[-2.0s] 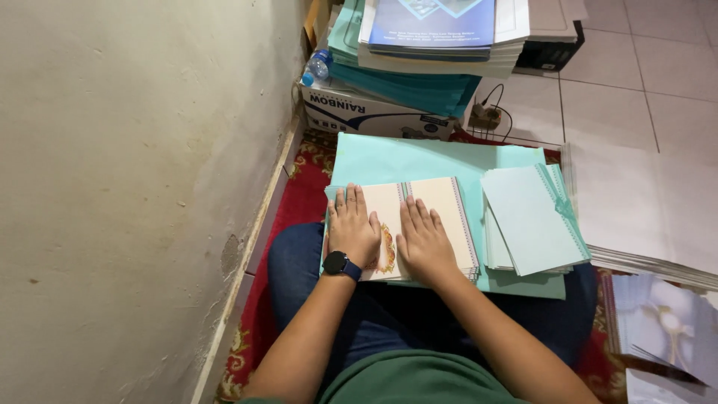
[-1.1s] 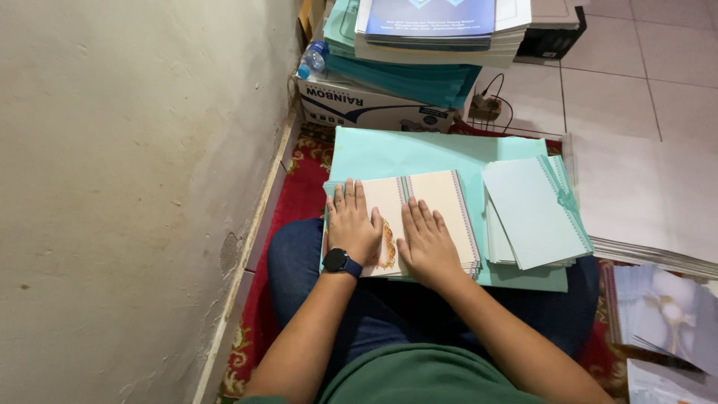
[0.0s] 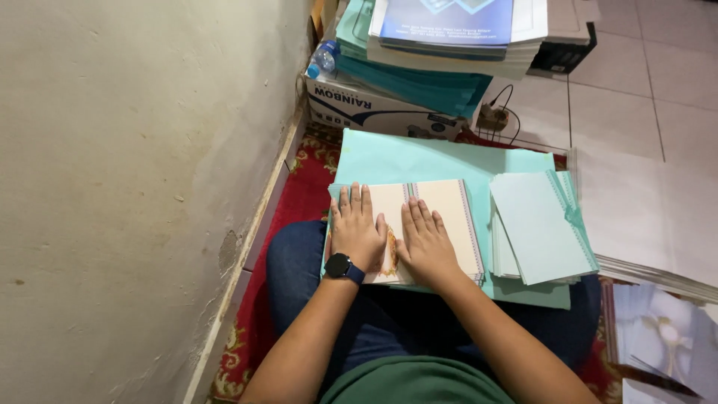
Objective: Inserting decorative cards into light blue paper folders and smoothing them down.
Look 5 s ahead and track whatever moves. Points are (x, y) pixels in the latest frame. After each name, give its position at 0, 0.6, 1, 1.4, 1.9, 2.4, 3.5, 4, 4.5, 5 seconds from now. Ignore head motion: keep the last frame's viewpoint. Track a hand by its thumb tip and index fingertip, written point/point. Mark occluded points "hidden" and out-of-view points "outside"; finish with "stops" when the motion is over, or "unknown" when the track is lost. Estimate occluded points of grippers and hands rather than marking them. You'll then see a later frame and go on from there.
left hand: (381, 216)/(365, 187) (385, 219)/(371, 190) (401, 266)/(396, 233) (392, 219)/(378, 190) (399, 247)/(389, 216) (386, 216)/(374, 191) (393, 241)/(389, 215) (383, 222)/(379, 195) stops
right hand: (397, 242)/(404, 208) (402, 243)/(407, 209) (400, 238)/(409, 204) (402, 242)/(407, 208) (402, 243)/(407, 207) (398, 238)/(406, 205) (399, 244)/(408, 208) (394, 225)/(405, 193) (395, 239)/(406, 206) (394, 250)/(406, 215)

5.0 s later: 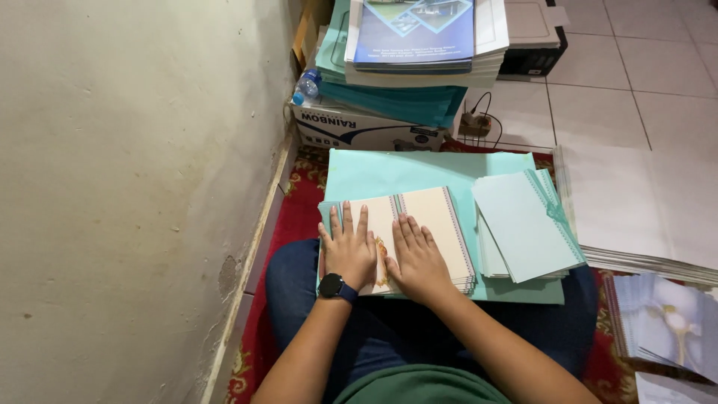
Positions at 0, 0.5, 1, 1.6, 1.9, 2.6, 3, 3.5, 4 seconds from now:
left hand: (370, 233)/(365, 206) (370, 233)/(365, 206) (370, 234)/(363, 207) (372, 228)/(365, 204) (377, 232)/(368, 208) (381, 247)/(374, 220) stops
right hand: (385, 260)/(394, 225) (382, 242)/(391, 211) (382, 234)/(390, 202) (383, 235)/(390, 203) (382, 234)/(390, 202) (394, 281)/(395, 244) (509, 238)/(523, 241) (496, 253)/(548, 236) (497, 253)/(562, 217)

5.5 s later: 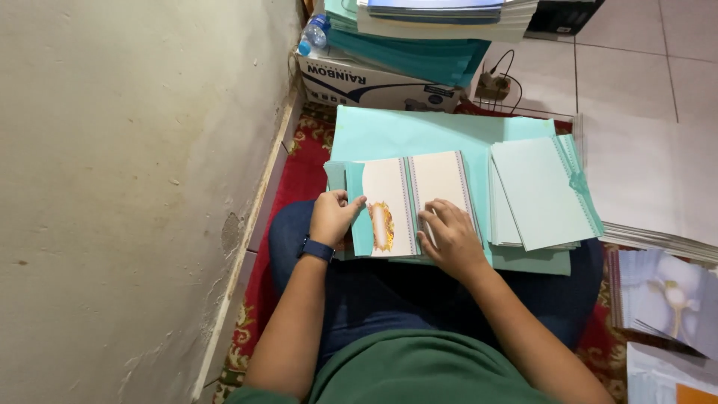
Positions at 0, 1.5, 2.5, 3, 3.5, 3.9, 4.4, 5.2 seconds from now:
left hand: (361, 198)/(351, 210) (378, 221)/(342, 185) (380, 209)/(363, 182) (382, 210)/(365, 181) (382, 211)/(365, 182) (382, 209)/(365, 182) (382, 210)/(365, 182) (375, 189)/(353, 163)
right hand: (418, 232)/(418, 213) (396, 226)/(397, 193) (387, 204)/(398, 170) (394, 226)/(404, 191) (388, 193)/(400, 160) (394, 226)/(404, 191) (386, 184)/(397, 155) (396, 225)/(405, 190)

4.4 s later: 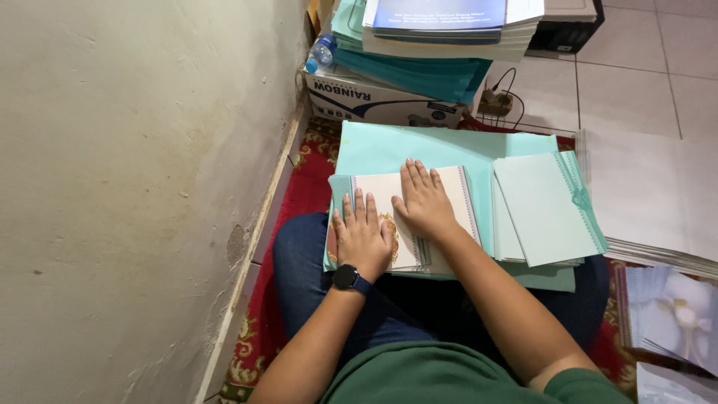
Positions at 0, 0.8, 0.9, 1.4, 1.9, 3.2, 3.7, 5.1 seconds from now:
left hand: (386, 223)/(370, 195) (380, 203)/(359, 177) (380, 202)/(357, 178) (372, 245)/(362, 217) (379, 219)/(364, 193) (379, 220)/(365, 193) (387, 227)/(374, 199) (390, 222)/(376, 192)
right hand: (391, 198)/(402, 169) (400, 238)/(410, 203) (400, 237)/(410, 203) (401, 238)/(410, 203) (402, 237)/(411, 202) (394, 210)/(406, 178) (403, 230)/(408, 197) (395, 231)/(407, 197)

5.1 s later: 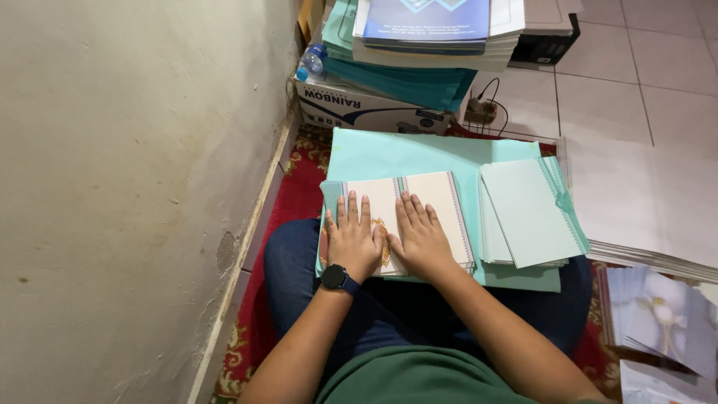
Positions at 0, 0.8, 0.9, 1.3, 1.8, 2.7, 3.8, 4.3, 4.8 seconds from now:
left hand: (381, 227)/(366, 198) (381, 228)/(369, 200) (386, 235)/(378, 208) (380, 202)/(373, 178) (382, 221)/(374, 194) (381, 222)/(372, 194) (381, 221)/(374, 195) (381, 196)/(365, 174) (376, 233)/(375, 205)
right hand: (386, 235)/(397, 203) (388, 237)/(399, 202) (388, 237)/(399, 202) (388, 238)/(399, 203) (387, 234)/(399, 198) (388, 241)/(397, 206) (381, 217)/(395, 185) (388, 239)/(400, 203) (385, 236)/(400, 201)

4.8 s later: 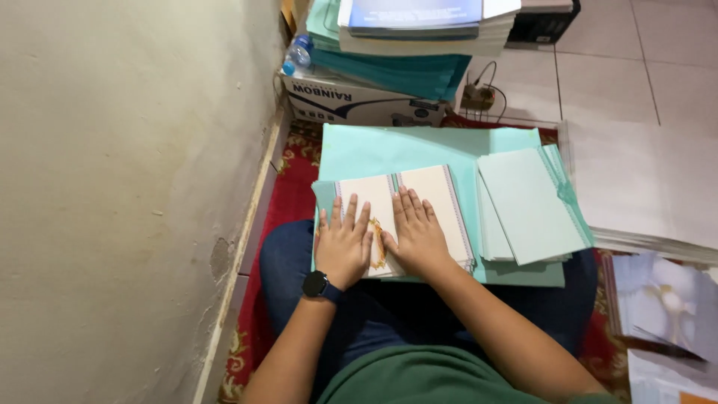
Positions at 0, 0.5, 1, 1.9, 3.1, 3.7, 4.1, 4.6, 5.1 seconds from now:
light blue folded card with cream decorative inside: (533, 205) (533, 205) (533, 205) (525, 204) (402, 226) stops
left hand: (371, 233)/(369, 203) (371, 231)/(367, 202) (368, 231)/(364, 203) (370, 231)/(364, 203) (365, 227)/(351, 225) (361, 226)/(348, 225) (365, 223)/(344, 224) (365, 223)/(342, 223) (371, 222)/(342, 217)
right hand: (381, 235)/(395, 198) (386, 237)/(397, 203) (517, 231)/(539, 219) (510, 238)/(571, 206) (411, 244)/(411, 225) (415, 243)/(416, 230) (413, 247)/(409, 236) (406, 247)/(407, 235) (382, 239)/(387, 203)

